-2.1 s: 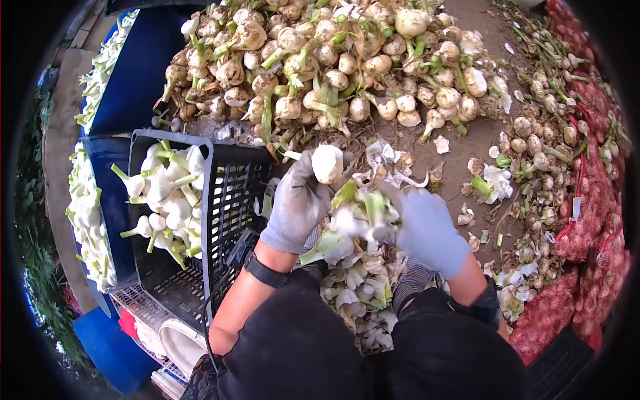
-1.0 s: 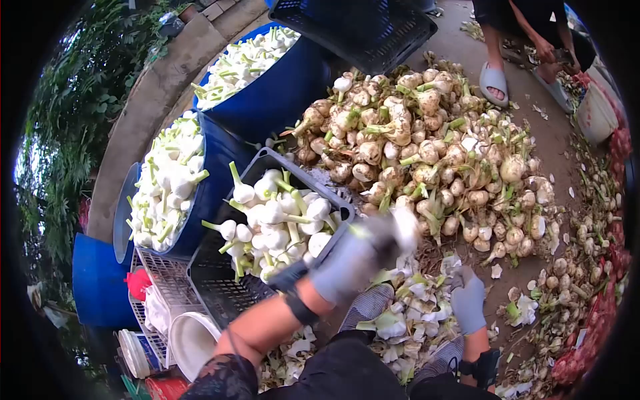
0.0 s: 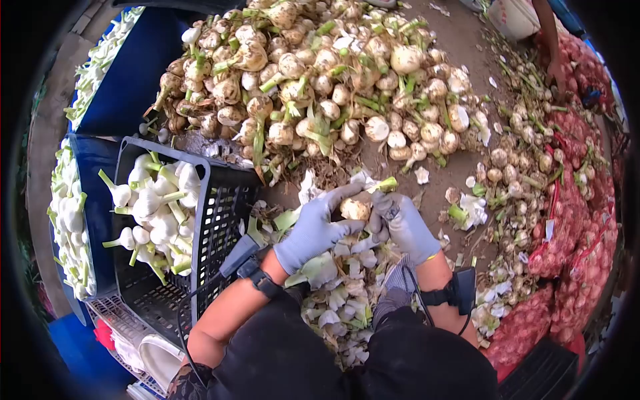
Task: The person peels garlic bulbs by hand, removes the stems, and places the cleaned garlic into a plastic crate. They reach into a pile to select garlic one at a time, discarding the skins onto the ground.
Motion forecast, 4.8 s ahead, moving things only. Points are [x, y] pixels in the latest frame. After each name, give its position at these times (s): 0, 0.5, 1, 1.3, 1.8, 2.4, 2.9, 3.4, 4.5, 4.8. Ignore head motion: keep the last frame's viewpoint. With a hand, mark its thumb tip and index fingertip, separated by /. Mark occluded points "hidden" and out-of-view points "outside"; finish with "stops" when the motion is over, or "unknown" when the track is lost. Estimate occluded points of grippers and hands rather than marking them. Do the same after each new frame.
garlic bulb with green stem: [355, 208] [348, 210] [342, 205] [334, 223] [140, 192] hidden hidden hidden hidden hidden
round garlic bulb with green stem: [377, 128] [377, 128] [377, 128] [377, 128] [377, 128] [377, 128] [377, 128] [343, 190] [345, 200] [353, 204]
left hand: [357, 225]/[357, 184] [337, 196]/[360, 189] [335, 199]/[339, 186] [319, 202]/[342, 198] [138, 173]/[142, 167] [184, 295]/[178, 279] [152, 207]/[148, 200] [355, 200]/[344, 173] [356, 206]/[352, 195] [350, 197]/[348, 185]
right hand: [372, 199]/[364, 205] [370, 213]/[370, 212] [356, 227]/[347, 220] [376, 218]/[383, 214] [390, 249]/[386, 240] [346, 284]/[338, 263] [387, 196]/[381, 183] [365, 191]/[359, 173] [367, 212]/[362, 201] [358, 227]/[352, 218]

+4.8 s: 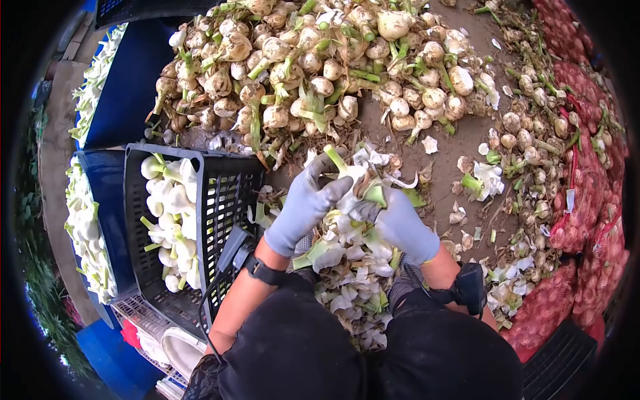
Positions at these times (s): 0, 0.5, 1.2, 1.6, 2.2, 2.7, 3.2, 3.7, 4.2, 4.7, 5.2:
round garlic bulb with green stem: [351, 180] [290, 155] hidden hidden hidden hidden hidden hidden hidden hidden hidden
slim garlic bulb with green stem: [403, 122] [403, 122] [372, 168] [358, 188] [344, 182] [335, 186] [289, 152] [343, 175] [335, 176] [338, 199] [328, 181]
small garlic bulb with dry stem: [399, 106] [399, 106] [399, 106] [399, 106] [399, 106] [399, 106] [364, 97] [363, 142] [360, 148] [344, 150] [347, 156]
left hand: [343, 172]/[344, 160] [251, 156]/[264, 139] [368, 173]/[361, 153] [366, 205]/[362, 170] [349, 181]/[349, 162] [311, 151]/[335, 159] [274, 107]/[286, 108] [365, 172]/[363, 139] [363, 168]/[362, 143] [324, 147]/[359, 145] [356, 174]/[348, 148]
right hand: [360, 204]/[353, 194] [386, 254]/[382, 243] [381, 168]/[386, 141] [373, 181]/[366, 191] [371, 176]/[360, 173] [364, 190]/[364, 185] [379, 117]/[370, 102] [377, 152]/[370, 151] [379, 159]/[370, 158] [372, 160]/[365, 150] [369, 183]/[362, 170]

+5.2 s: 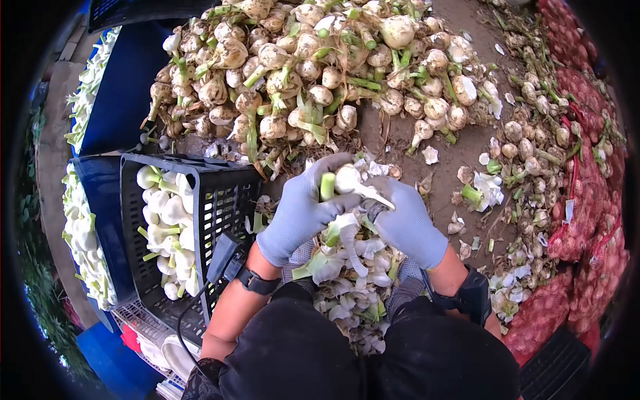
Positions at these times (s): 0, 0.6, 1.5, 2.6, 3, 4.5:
slim garlic bulb with green stem: [327, 194] [333, 214] hidden hidden hidden hidden
garlic bulb with withered stem: [434, 108] [434, 108] [434, 108] [367, 190] [360, 188] [358, 200]
left hand: [355, 194]/[348, 165] [338, 179]/[346, 169] [78, 78]/[98, 57] [373, 212]/[375, 170] [362, 202]/[367, 168] [364, 218]/[354, 171]
right hand: [368, 200]/[361, 186] [373, 189]/[364, 175] [360, 258]/[351, 227] [384, 184]/[375, 188] [384, 190]/[374, 199] [386, 195]/[376, 175]

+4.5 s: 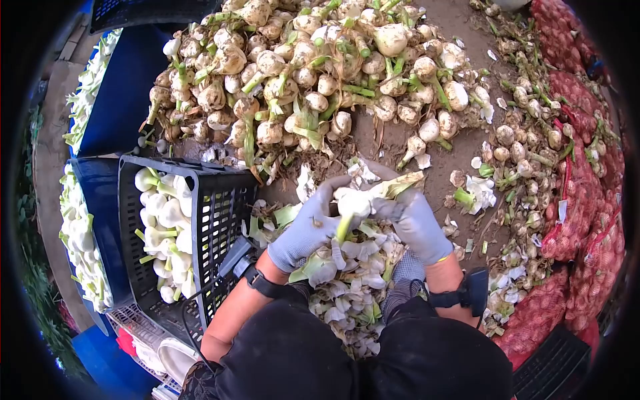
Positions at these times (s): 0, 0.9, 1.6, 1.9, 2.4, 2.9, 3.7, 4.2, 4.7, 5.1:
garlic bulb with withered stem: [352, 203] [56, 101] hidden hidden hidden hidden hidden hidden hidden hidden
small garlic bulb with pale stem: [415, 146] [415, 146] [377, 177] [363, 188] [352, 189] [345, 186] [339, 193] [348, 195] [327, 188] hidden
left hand: [358, 220]/[348, 174] [66, 138]/[91, 94] [332, 172]/[337, 166] [368, 202]/[362, 167] [358, 208]/[347, 169] [331, 185]/[350, 169] [352, 211]/[344, 173] [354, 213]/[349, 175] [290, 170]/[319, 152] [192, 102]/[240, 71]
right hand: [379, 197]/[370, 178] [352, 232]/[350, 208] [412, 153]/[403, 146] [380, 178]/[376, 175] [371, 188]/[357, 198] [366, 191]/[361, 190] [392, 187]/[381, 154] [374, 211]/[372, 199] [398, 200]/[400, 194] [427, 138]/[433, 120]

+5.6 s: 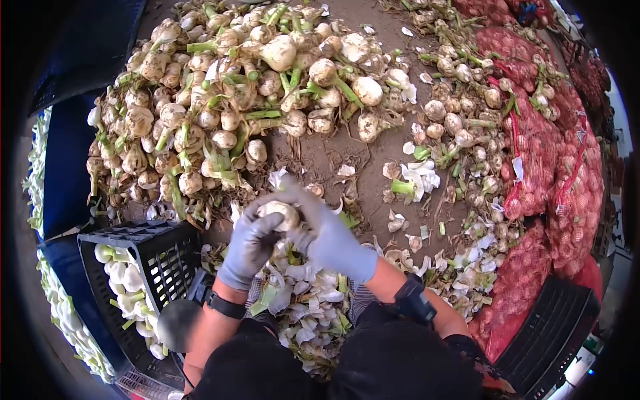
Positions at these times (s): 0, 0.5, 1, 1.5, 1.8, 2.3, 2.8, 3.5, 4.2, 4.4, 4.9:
garlic bulb with thick green stem: [278, 215] [281, 231] [262, 226] [267, 231] [269, 250] [246, 228] [140, 257] hidden hidden hidden hidden
large garlic bulb with green stem: hidden [360, 93] [360, 93] [360, 93] [360, 93] [360, 93] [360, 93] [300, 210] [267, 233] [264, 228] [246, 233]
left hand: [279, 215]/[283, 193] [292, 255]/[275, 208] [237, 233]/[250, 200] [251, 233]/[249, 204] [236, 240]/[254, 232] [218, 223]/[233, 213] [123, 260]/[126, 244] [294, 238]/[272, 194] [252, 264]/[252, 217] [220, 234]/[252, 215] [237, 244]/[225, 216]
right hand: [301, 217]/[288, 182] [286, 227]/[289, 246] [288, 232]/[285, 219] [285, 247]/[277, 235] [304, 237]/[305, 228] [262, 249]/[264, 213] [299, 236]/[288, 216] [310, 193]/[298, 197] [283, 237]/[284, 243] [290, 236]/[284, 220] [263, 268]/[257, 256]

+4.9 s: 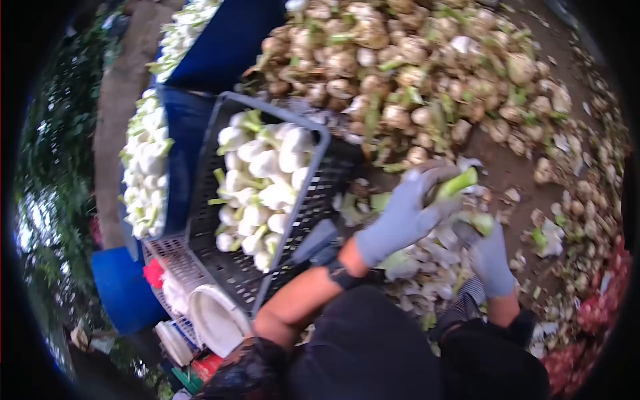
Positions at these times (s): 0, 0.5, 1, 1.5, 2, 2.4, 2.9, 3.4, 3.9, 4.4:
large garlic bulb with green stem: [432, 192] [451, 193] [460, 212] hidden hidden hidden hidden hidden hidden hidden
brownish garlic bulb with long stem: [417, 156] [417, 156] [417, 156] [417, 156] [433, 165] [459, 205] [448, 197] [444, 203] [436, 193] [265, 146]
left hand: [449, 197]/[443, 166] [448, 194]/[447, 173] [440, 183]/[456, 165] [286, 177]/[260, 140] [438, 170]/[430, 148] [464, 233]/[474, 183] [458, 210]/[458, 171] [449, 184]/[450, 196] [428, 166]/[447, 175] [264, 141]/[258, 113]
right hand: [450, 231]/[448, 218] [468, 214]/[481, 195] [492, 211]/[493, 210] [459, 207]/[459, 193] [454, 250]/[452, 239] [483, 197]/[468, 213] [471, 209]/[463, 218] [465, 222]/[460, 212] [468, 250]/[463, 241] [508, 226]/[507, 207]

